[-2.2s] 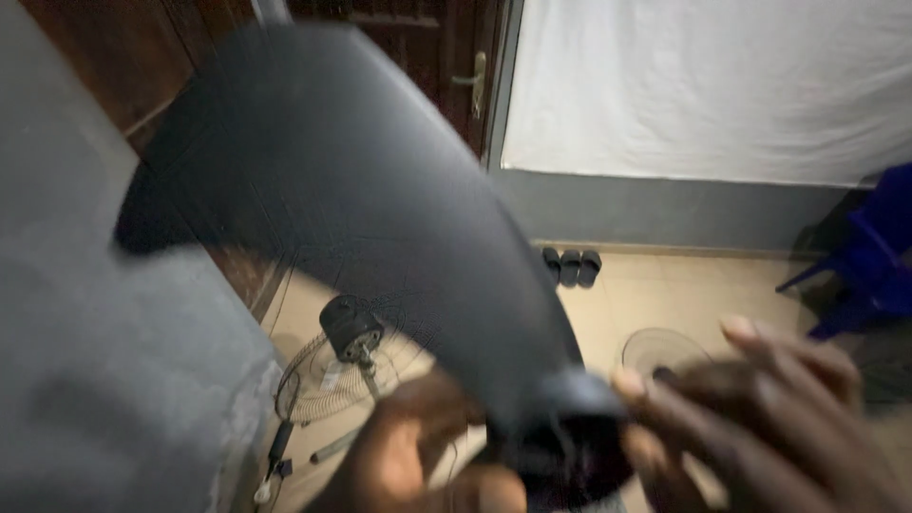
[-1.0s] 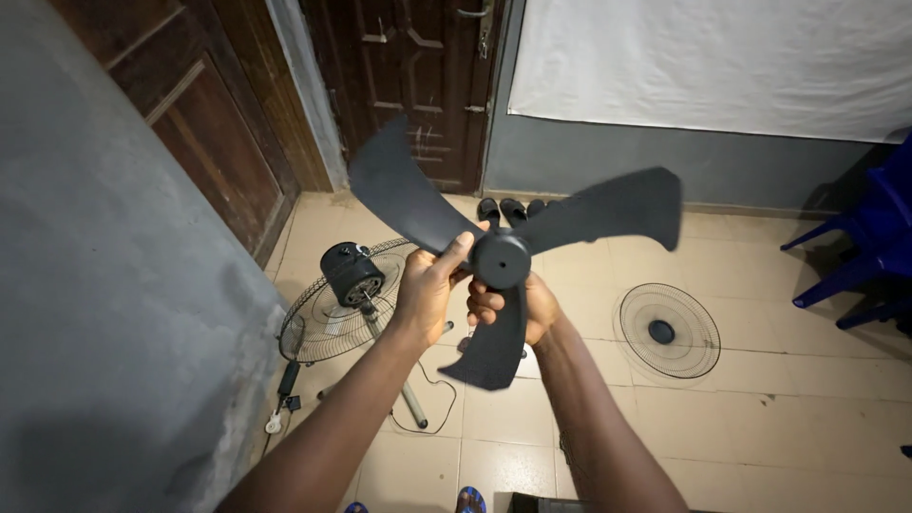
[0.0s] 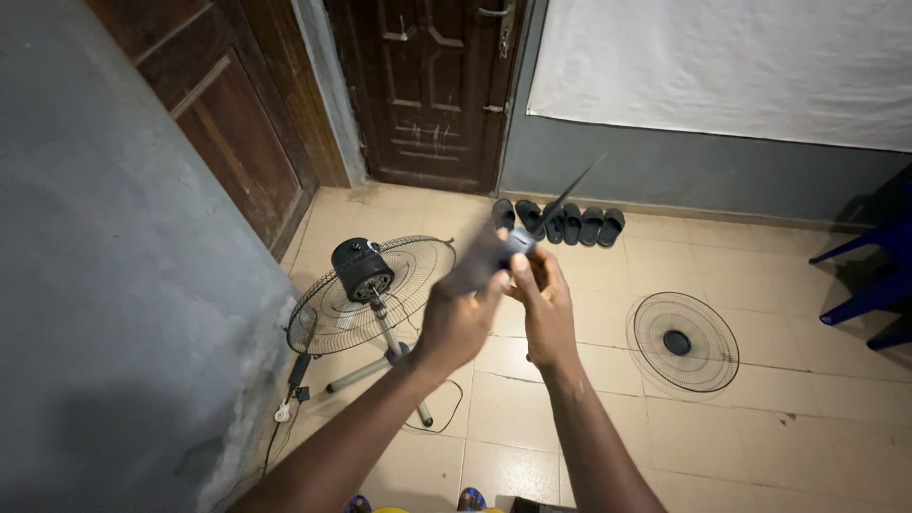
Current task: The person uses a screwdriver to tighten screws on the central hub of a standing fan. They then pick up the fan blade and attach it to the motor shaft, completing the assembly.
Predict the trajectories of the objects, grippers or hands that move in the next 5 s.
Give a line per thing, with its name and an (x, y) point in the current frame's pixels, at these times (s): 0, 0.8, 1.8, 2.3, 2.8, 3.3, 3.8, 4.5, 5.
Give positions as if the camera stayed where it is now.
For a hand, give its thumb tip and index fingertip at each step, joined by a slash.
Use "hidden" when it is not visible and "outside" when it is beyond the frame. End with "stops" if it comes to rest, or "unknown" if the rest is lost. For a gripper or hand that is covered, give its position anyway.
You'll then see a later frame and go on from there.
black three-blade fan propeller: (516, 248) (522, 267) (486, 287) (487, 303) (483, 290) (481, 277) (476, 287) (477, 272) (477, 268)
left hand: (507, 278)/(503, 240) (504, 277)/(504, 250) (473, 279)/(484, 267) (448, 241)/(448, 252) (444, 246)/(449, 253) (444, 244)/(450, 247) (446, 245)/(452, 249) (448, 242)/(453, 246) (454, 245)/(457, 248)
right hand: (523, 261)/(516, 246) (551, 273)/(514, 268) (483, 305)/(484, 297) (497, 310)/(485, 307) (489, 294)/(481, 291) (482, 277)/(484, 280) (483, 293)/(485, 290) (474, 280)/(491, 271) (472, 275)/(489, 269)

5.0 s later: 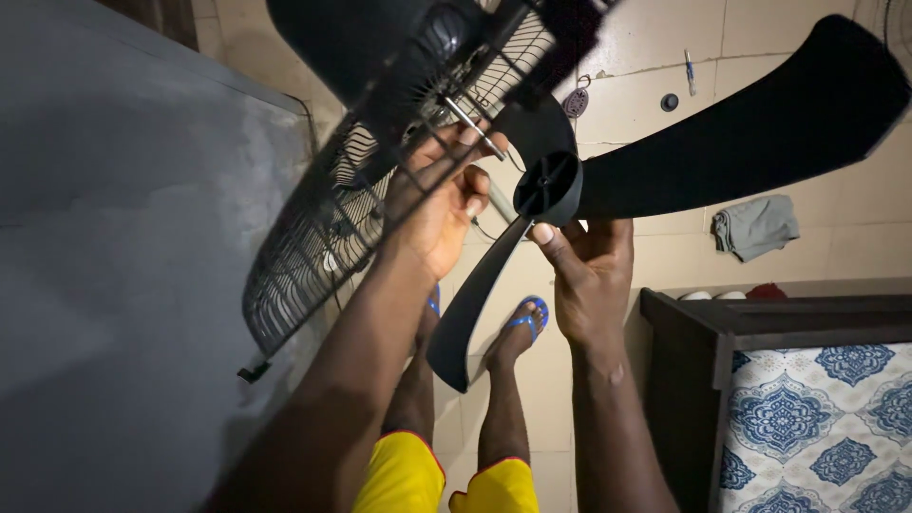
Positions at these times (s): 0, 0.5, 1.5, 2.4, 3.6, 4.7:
black three-blade fan propeller: (550, 190) (558, 189) (665, 198) (570, 195) (529, 168) (547, 161)
left hand: (468, 136)/(478, 128) (485, 133)/(500, 133) (490, 119)/(499, 118) (478, 133)/(473, 128) (492, 137)/(498, 129) (379, 284)/(369, 200)
right hand: (540, 229)/(586, 179) (551, 228)/(588, 185) (702, 195)/(638, 155) (574, 236)/(607, 183) (535, 210)/(570, 155) (541, 200)/(578, 161)

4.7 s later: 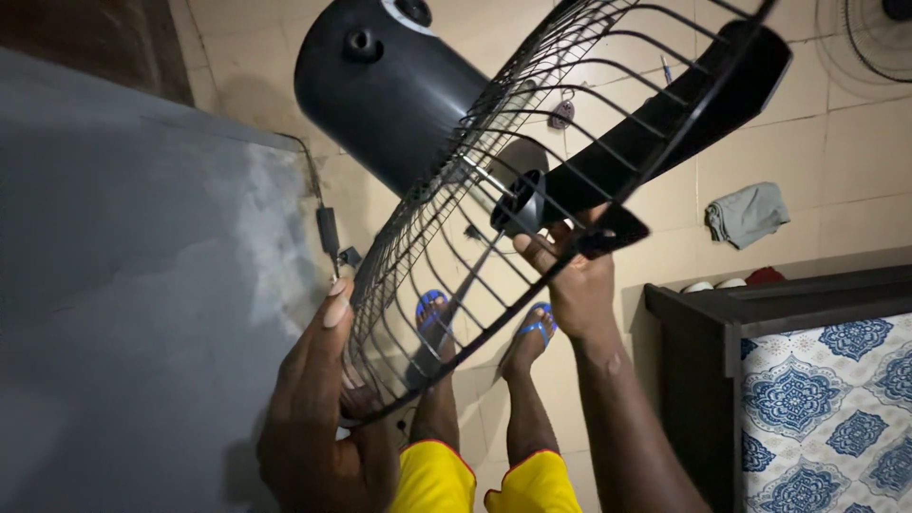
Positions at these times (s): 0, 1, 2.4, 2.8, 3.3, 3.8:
black three-blade fan propeller: (523, 204) (513, 187) (473, 196) (467, 191) (464, 193) (458, 197)
left hand: (355, 372)/(335, 298) (342, 412)/(300, 325) (320, 446)/(276, 353) (305, 421)/(279, 317) (317, 394)/(304, 288) (347, 382)/(278, 296)
right hand: (520, 243)/(554, 201) (515, 218)/(544, 166) (502, 188)/(486, 195) (488, 199)/(478, 198) (477, 213)/(491, 184) (489, 216)/(497, 189)

